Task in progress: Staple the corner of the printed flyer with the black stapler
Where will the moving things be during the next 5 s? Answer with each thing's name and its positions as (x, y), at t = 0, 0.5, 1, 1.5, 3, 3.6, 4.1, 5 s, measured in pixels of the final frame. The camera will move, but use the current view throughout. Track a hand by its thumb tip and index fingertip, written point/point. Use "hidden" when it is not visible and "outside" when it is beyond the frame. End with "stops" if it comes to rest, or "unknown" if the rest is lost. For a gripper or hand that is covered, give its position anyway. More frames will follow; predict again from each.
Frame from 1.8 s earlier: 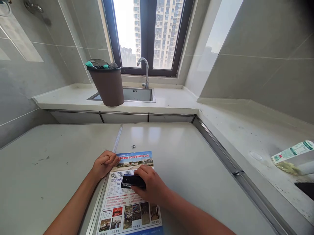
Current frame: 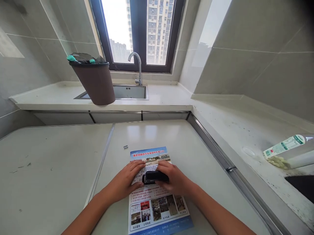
black stapler: (155, 177) (155, 176) (155, 177) (155, 176) (160, 165) (157, 168) stops
left hand: (142, 184)/(148, 166) (140, 183)/(145, 175) (140, 183)/(141, 177) (141, 183)/(142, 177) (128, 160)/(133, 155) (130, 164)/(136, 164) (143, 190)/(145, 183) (127, 160)/(126, 162)
right hand: (159, 182)/(157, 177) (159, 179)/(156, 168) (169, 173)/(175, 169) (169, 174)/(175, 170) (164, 167)/(158, 161) (156, 175)/(154, 166) (149, 196)/(142, 197) (176, 149)/(173, 150)

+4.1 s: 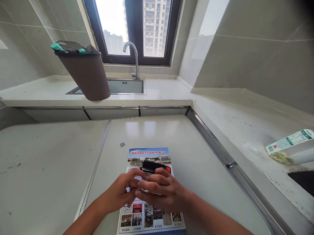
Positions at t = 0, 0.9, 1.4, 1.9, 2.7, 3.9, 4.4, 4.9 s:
small strip of staples: (122, 144) (122, 144) (122, 145) (126, 151) (134, 161) (137, 161) hidden hidden
left hand: (140, 190)/(142, 182) (123, 158)/(122, 160) (123, 155)/(124, 150) (122, 156)/(122, 156) (129, 163)/(131, 159) (133, 165)/(137, 165) (135, 168)/(140, 167) (135, 168)/(140, 166)
right hand: (146, 197)/(138, 199) (174, 146)/(172, 147) (180, 144)/(178, 144) (185, 144)/(179, 140) (167, 155)/(162, 152) (152, 174)/(147, 163) stops

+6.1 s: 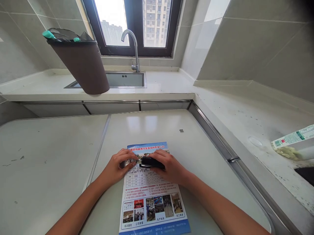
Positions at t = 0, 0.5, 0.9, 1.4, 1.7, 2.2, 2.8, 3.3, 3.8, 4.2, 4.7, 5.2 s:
black stapler: (154, 163) (153, 163) (153, 163) (153, 163) (153, 163) (154, 162) (150, 178) (159, 156) (173, 141) (172, 151) (168, 153) (167, 153)
printed flyer: (151, 183) (151, 183) (151, 183) (151, 183) (151, 183) (151, 183) (151, 183) (153, 185) (146, 187) (142, 183) stops
left hand: (135, 162)/(139, 160) (134, 162)/(138, 161) (135, 162)/(138, 160) (135, 163)/(137, 160) (135, 163)/(137, 162) (133, 164)/(136, 163) (139, 174)/(140, 170) (135, 158)/(136, 147) (125, 154)/(133, 156) (124, 150)/(129, 150) stops
right hand: (153, 169)/(147, 159) (153, 169)/(146, 159) (153, 169)/(147, 159) (153, 169)/(147, 159) (153, 169)/(147, 159) (153, 169)/(147, 159) (148, 187)/(143, 176) (156, 159)/(155, 151) (172, 142)/(171, 136) (171, 153)/(166, 148) (167, 154)/(159, 150) (167, 155)/(159, 150)

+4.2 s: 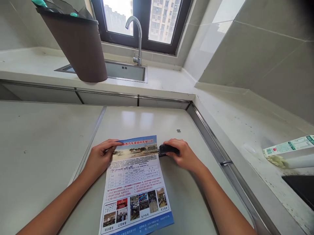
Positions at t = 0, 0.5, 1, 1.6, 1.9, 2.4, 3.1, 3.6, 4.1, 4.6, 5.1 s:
black stapler: (169, 150) (165, 152) (163, 152) (162, 152) (162, 153) (169, 145) (162, 145) (128, 162) (166, 159) (181, 160) (181, 160)
printed flyer: (135, 181) (136, 181) (136, 181) (136, 182) (136, 182) (136, 182) (135, 183) (135, 184) (170, 179) (185, 179) (185, 179)
left hand: (118, 145)/(123, 145) (119, 145)/(124, 145) (119, 145)/(124, 145) (118, 146)/(124, 146) (118, 146)/(124, 145) (119, 146)/(124, 141) (110, 141)/(114, 140) (102, 145)/(102, 148) (103, 144)/(103, 147) (103, 146)/(102, 149) (106, 151)/(101, 153)
right hand: (168, 152)/(163, 146) (163, 153)/(156, 148) (163, 154)/(155, 148) (164, 155)/(155, 149) (166, 154)/(155, 149) (173, 148)/(169, 142) (164, 147)/(163, 145) (132, 166)/(132, 163) (168, 162)/(166, 156) (189, 137)/(186, 140) (194, 131)/(194, 138)

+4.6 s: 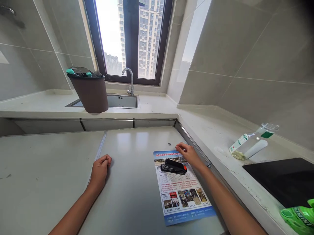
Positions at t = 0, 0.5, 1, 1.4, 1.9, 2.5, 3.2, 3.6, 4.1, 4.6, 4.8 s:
black stapler: (174, 167) (174, 167) (174, 167) (176, 170) (147, 175) (113, 175) (114, 174) (113, 186) stops
printed flyer: (180, 184) (180, 184) (180, 184) (181, 184) (151, 193) (115, 192) (115, 192) (114, 206) stops
left hand: (108, 163)/(108, 166) (112, 167)/(108, 169) (96, 166)/(87, 169) (79, 166)/(72, 171) (76, 170)/(73, 173) (70, 163)/(70, 174) (81, 162)/(72, 170) (65, 192)/(65, 181) (64, 194)/(63, 184) stops
right hand: (176, 146)/(175, 150) (180, 142)/(182, 148) (167, 152)/(166, 144) (169, 154)/(166, 145) (148, 158)/(140, 149) (112, 164)/(106, 152) (114, 163)/(105, 153) (116, 169)/(105, 159) (118, 169)/(110, 156) (145, 168)/(141, 171) (141, 168)/(140, 171)

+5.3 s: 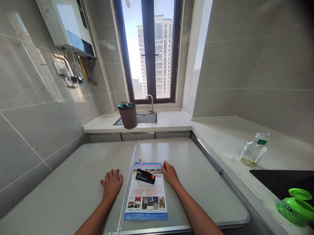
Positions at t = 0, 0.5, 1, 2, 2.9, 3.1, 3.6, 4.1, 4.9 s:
black stapler: (145, 176) (145, 176) (145, 176) (157, 175) (161, 177) (161, 177) (162, 178) (162, 178) (163, 175)
printed flyer: (147, 189) (147, 189) (147, 189) (160, 189) stops
left hand: (119, 175)/(118, 170) (119, 174)/(118, 170) (118, 174)/(118, 169) (118, 174)/(118, 170) (151, 184)/(153, 175) stops
right hand: (163, 165)/(164, 169) (163, 165)/(164, 168) (162, 166)/(166, 171) (162, 182)/(158, 173) (167, 183)/(163, 174) (166, 179)/(163, 173) (170, 173)/(175, 183) (171, 173)/(176, 181) (169, 181)/(166, 172)

